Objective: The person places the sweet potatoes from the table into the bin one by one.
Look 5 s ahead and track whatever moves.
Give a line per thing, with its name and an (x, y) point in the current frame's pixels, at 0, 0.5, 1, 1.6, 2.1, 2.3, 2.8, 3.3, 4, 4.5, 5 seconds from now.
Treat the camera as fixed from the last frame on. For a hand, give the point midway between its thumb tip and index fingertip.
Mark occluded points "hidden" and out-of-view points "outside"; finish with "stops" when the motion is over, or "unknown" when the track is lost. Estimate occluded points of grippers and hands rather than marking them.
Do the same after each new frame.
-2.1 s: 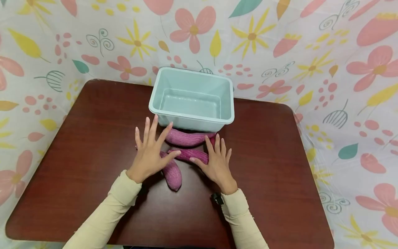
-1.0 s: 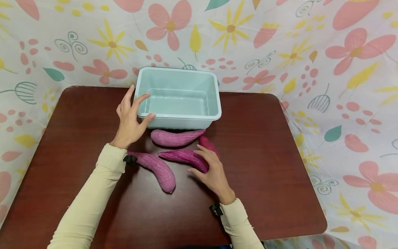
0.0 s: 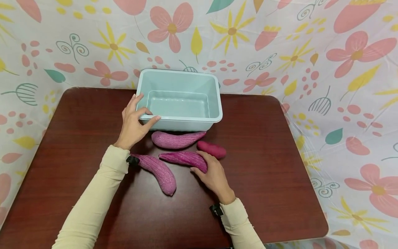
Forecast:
magenta striped eggplant: (185, 159) (185, 159) (187, 157) (189, 153) (188, 150) (189, 148) (190, 144) (190, 143) (195, 131) (193, 123) (188, 115)
right hand: (200, 160) (201, 160) (201, 158) (204, 155) (203, 151) (204, 150) (205, 148) (205, 145) (210, 134) (209, 126) (205, 117)

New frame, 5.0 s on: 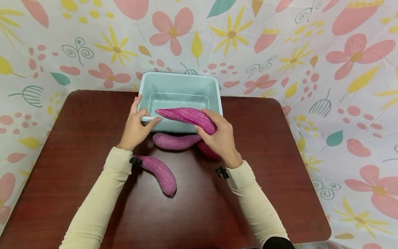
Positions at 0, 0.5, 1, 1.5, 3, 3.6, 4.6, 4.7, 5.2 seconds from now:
magenta striped eggplant: (188, 116) (182, 107) (175, 101) (173, 96) (171, 92) (172, 97) (180, 112) stops
right hand: (205, 118) (201, 111) (198, 104) (195, 100) (190, 97) (189, 100) (191, 102) (190, 102) (194, 105)

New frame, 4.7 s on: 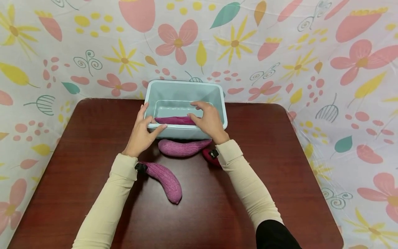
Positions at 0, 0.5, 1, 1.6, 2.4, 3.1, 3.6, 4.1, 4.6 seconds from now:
small dark red sweet potato: (210, 156) (210, 156) (210, 156) (210, 156) (213, 154) (215, 155) (214, 155) (215, 153) (216, 150)
right hand: (195, 109) (198, 112) (209, 129) (210, 149) (216, 152) (217, 155) (218, 154) (219, 152) (219, 149)

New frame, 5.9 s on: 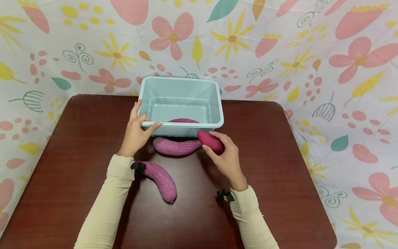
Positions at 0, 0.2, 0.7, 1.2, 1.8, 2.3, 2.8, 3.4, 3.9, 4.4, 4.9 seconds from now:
small dark red sweet potato: (211, 142) (209, 140) (206, 136) (202, 130) (199, 122) (200, 116) (204, 107) (203, 102) (199, 113) stops
right hand: (213, 140) (211, 138) (208, 134) (203, 128) (201, 120) (201, 114) (207, 104) (205, 100) (204, 101) (204, 106) (201, 122)

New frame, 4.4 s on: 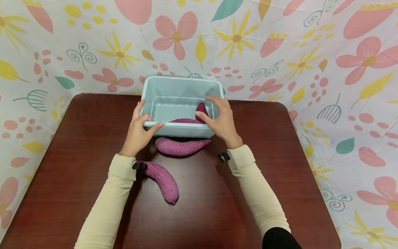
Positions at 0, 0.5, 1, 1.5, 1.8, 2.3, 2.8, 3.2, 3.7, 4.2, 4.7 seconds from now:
light purple curved eggplant: (163, 176) (163, 176) (163, 176) (163, 176) (163, 176) (163, 176) (162, 175) (162, 175) (162, 174) (163, 170) (165, 167)
right hand: (207, 106) (203, 123) (195, 142) (188, 157) (184, 163) (172, 176) (165, 180) (166, 179) (170, 177) (173, 174) (176, 171)

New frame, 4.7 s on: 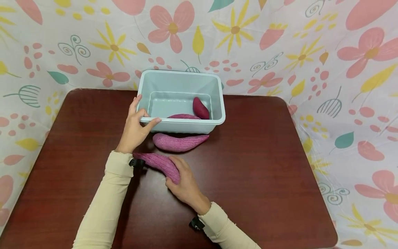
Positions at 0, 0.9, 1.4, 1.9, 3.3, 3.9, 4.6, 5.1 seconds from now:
light purple curved eggplant: (163, 163) (168, 157) (173, 156) (179, 155) (185, 149) (185, 146) (184, 133) (180, 118)
right hand: (174, 167) (181, 162) (186, 160) (191, 159) (199, 155) (199, 153) (198, 140) (196, 126)

